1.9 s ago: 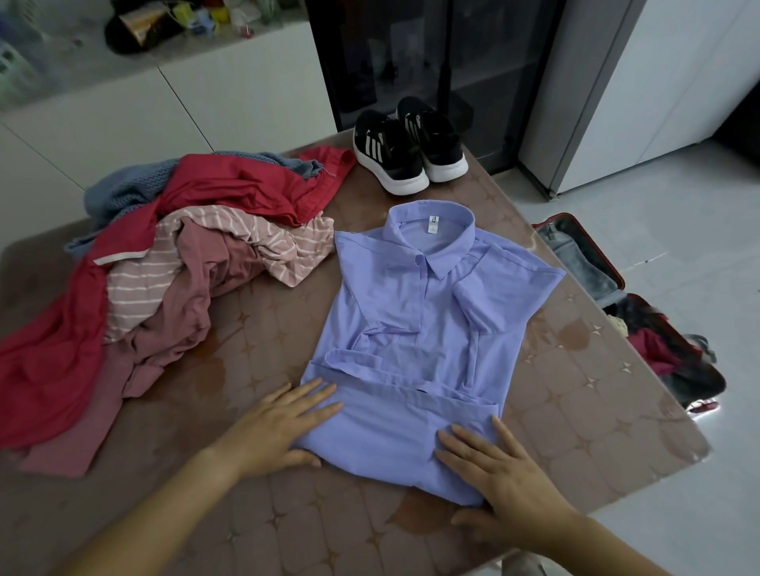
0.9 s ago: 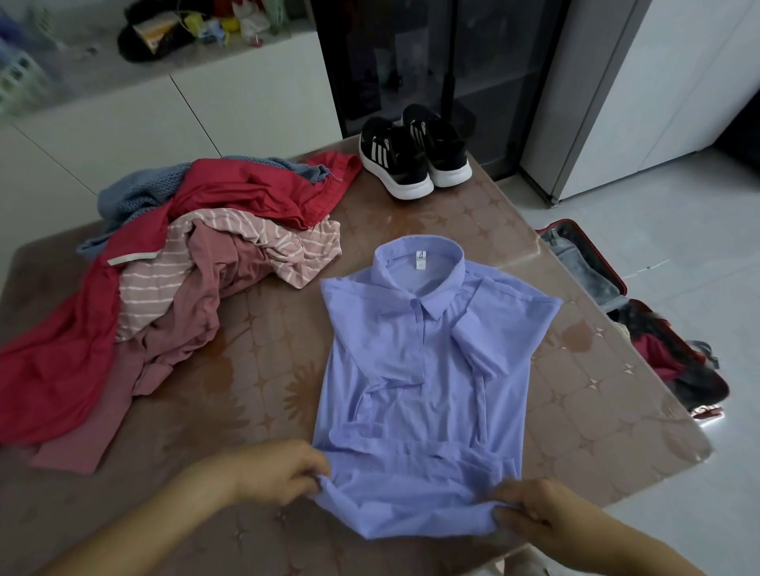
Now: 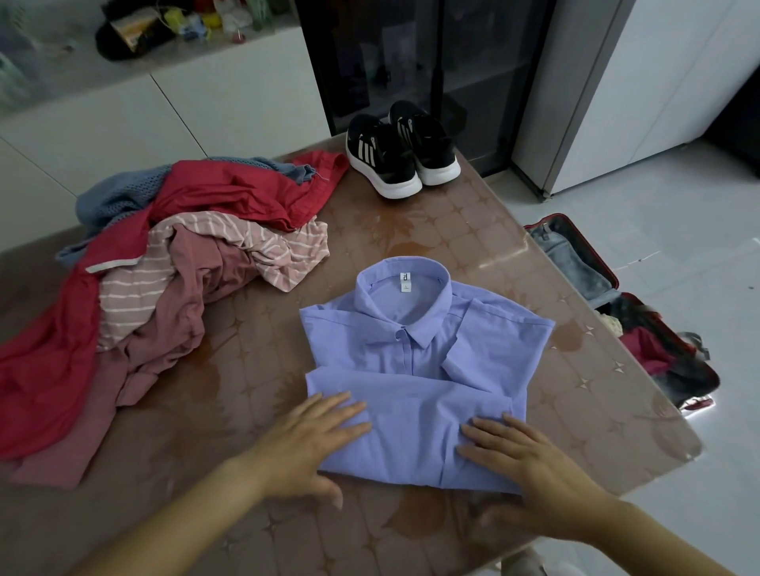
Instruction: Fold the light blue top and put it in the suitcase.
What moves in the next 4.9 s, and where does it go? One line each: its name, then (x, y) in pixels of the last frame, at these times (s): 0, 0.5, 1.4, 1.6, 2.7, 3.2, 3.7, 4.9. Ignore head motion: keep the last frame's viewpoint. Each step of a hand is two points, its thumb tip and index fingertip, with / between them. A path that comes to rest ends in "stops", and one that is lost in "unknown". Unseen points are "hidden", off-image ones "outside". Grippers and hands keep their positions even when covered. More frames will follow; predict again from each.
light blue collared top: (418, 380) (417, 382) (419, 396) (420, 395) (410, 393) (437, 403) (669, 419) (637, 377)
left hand: (349, 495)/(366, 422) (320, 458)/(359, 433) (352, 359)/(345, 333) (402, 419)/(402, 373) (371, 380)/(316, 338) (395, 388)/(390, 352) (618, 401)/(596, 369) (611, 372)/(591, 362)
right hand: (476, 503)/(456, 445) (496, 458)/(463, 444) (480, 350)/(486, 334) (431, 412)/(432, 367) (452, 382)/(492, 335) (497, 390)/(484, 351) (732, 402)/(701, 379) (658, 369)/(650, 349)

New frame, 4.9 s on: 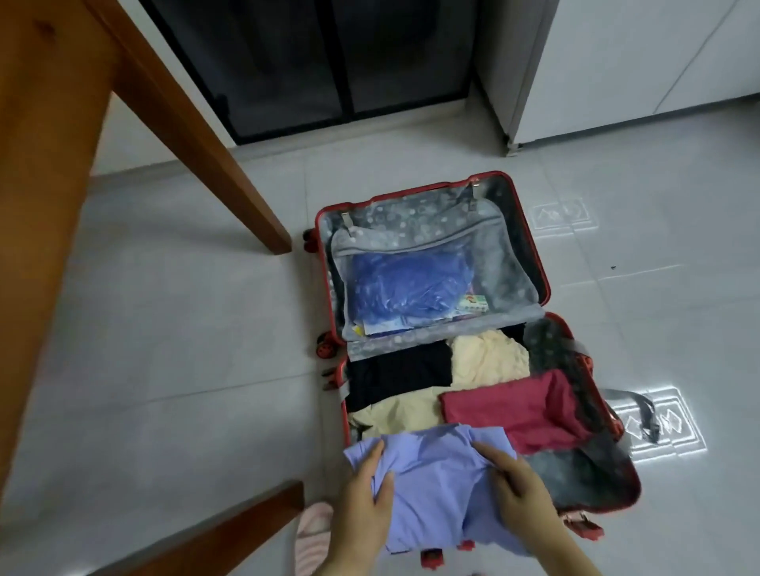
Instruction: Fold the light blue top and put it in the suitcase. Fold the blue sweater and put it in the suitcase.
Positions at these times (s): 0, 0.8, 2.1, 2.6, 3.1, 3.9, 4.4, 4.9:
light blue collared top: (437, 485) (414, 434) (379, 450) hidden hidden hidden hidden hidden
left hand: (390, 465)/(378, 433) (402, 454)/(387, 419) (387, 437)/(333, 350) unknown
right hand: (496, 472)/(475, 442) (439, 439)/(449, 415) (363, 455)/(401, 352) unknown

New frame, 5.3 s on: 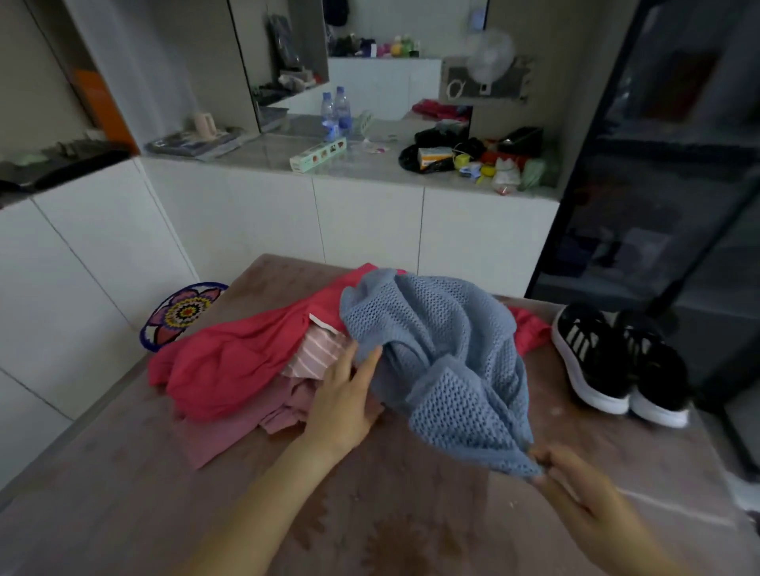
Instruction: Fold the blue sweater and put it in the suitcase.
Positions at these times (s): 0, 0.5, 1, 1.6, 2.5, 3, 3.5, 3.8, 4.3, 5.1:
blue knit sweater: (445, 356) (480, 475) (476, 494) (461, 543) outside outside (527, 496) (531, 526) (543, 532) outside
left hand: (380, 405)/(376, 346) (394, 491)/(384, 465) (417, 504)/(404, 500) (410, 527)/(378, 497) outside/(450, 563) (451, 509)/(438, 482) (401, 394)/(388, 404) (443, 485)/(426, 458) outside outside
right hand: (523, 465)/(519, 451) outside outside outside/(562, 536) (568, 452)/(578, 447) (703, 425)/(703, 416) (612, 350)/(615, 357) (589, 450)/(578, 406) outside outside

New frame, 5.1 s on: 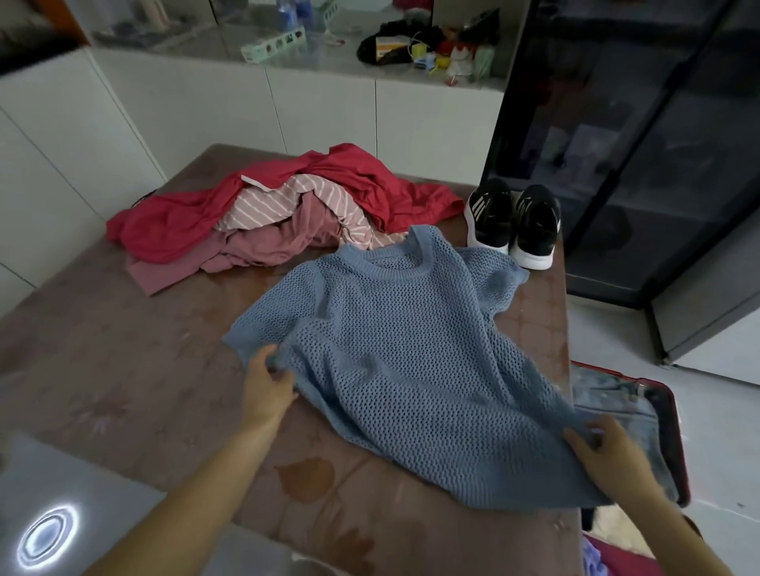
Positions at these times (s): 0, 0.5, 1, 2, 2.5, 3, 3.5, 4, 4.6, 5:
blue knit sweater: (422, 368) (418, 366) (419, 386) (413, 383) (389, 377) (407, 376) (407, 385) (428, 381) (433, 373) (419, 366)
left hand: (292, 365)/(290, 351) (312, 385)/(312, 382) (295, 465)/(298, 456) (273, 353)/(272, 320) (205, 331)/(212, 336) (329, 285)/(333, 273) (385, 308)/(393, 277) (497, 266)/(508, 253) (511, 254)/(523, 244) (433, 242)/(454, 232)
right hand: (567, 437)/(585, 437) (558, 429)/(570, 412) (570, 450)/(585, 427) (268, 488)/(292, 474) (270, 487)/(282, 477) (360, 503)/(379, 507) (486, 429)/(493, 441) (543, 428)/(552, 434) (564, 437)/(575, 447) (548, 451)/(557, 441)

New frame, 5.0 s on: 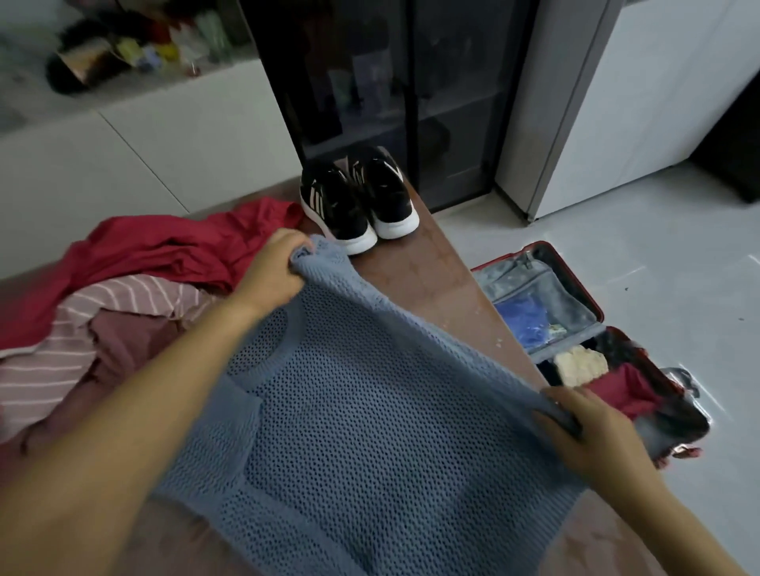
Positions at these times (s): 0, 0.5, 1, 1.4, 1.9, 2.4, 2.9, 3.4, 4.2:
blue knit sweater: (374, 428) (360, 450) (371, 463) (378, 465) (368, 467) (379, 470) (373, 473) (374, 483) (389, 534)
left hand: (296, 278)/(311, 253) (287, 379)/(295, 346) (365, 337)/(393, 325) (368, 381)/(363, 343) (333, 568)/(301, 520) (345, 536)/(317, 492) outside outside outside
right hand: (537, 416)/(539, 402) (528, 456)/(516, 441) (505, 450)/(524, 453) (545, 437)/(531, 445) (569, 477)/(542, 464) (590, 492)/(584, 497) (601, 505)/(620, 531) (602, 495)/(557, 483) (597, 549)/(583, 538)

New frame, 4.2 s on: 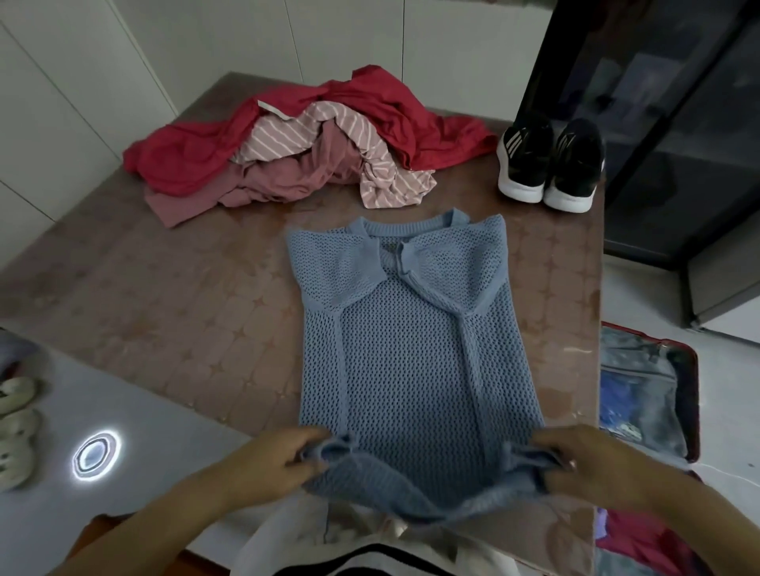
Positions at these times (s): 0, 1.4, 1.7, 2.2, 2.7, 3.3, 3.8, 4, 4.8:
blue knit sweater: (410, 356) (411, 379) (414, 348) (408, 334) (405, 337) (407, 337) (369, 327) (395, 329) (422, 332)
left hand: (335, 459)/(338, 458) (304, 454)/(303, 443) (322, 319)/(313, 315) (371, 318)/(363, 288) (375, 330)/(364, 297) (319, 343)/(290, 341) (278, 285)/(251, 259) (371, 296)/(339, 246) (454, 364)/(448, 316)
right hand: (546, 483)/(540, 473) (541, 445)/(539, 442) (496, 316)/(499, 313) (449, 297)/(468, 269) (425, 329)/(441, 287) (380, 364)/(389, 343) (382, 337)/(384, 310) (393, 286)/(395, 285) (449, 312)/(491, 296)

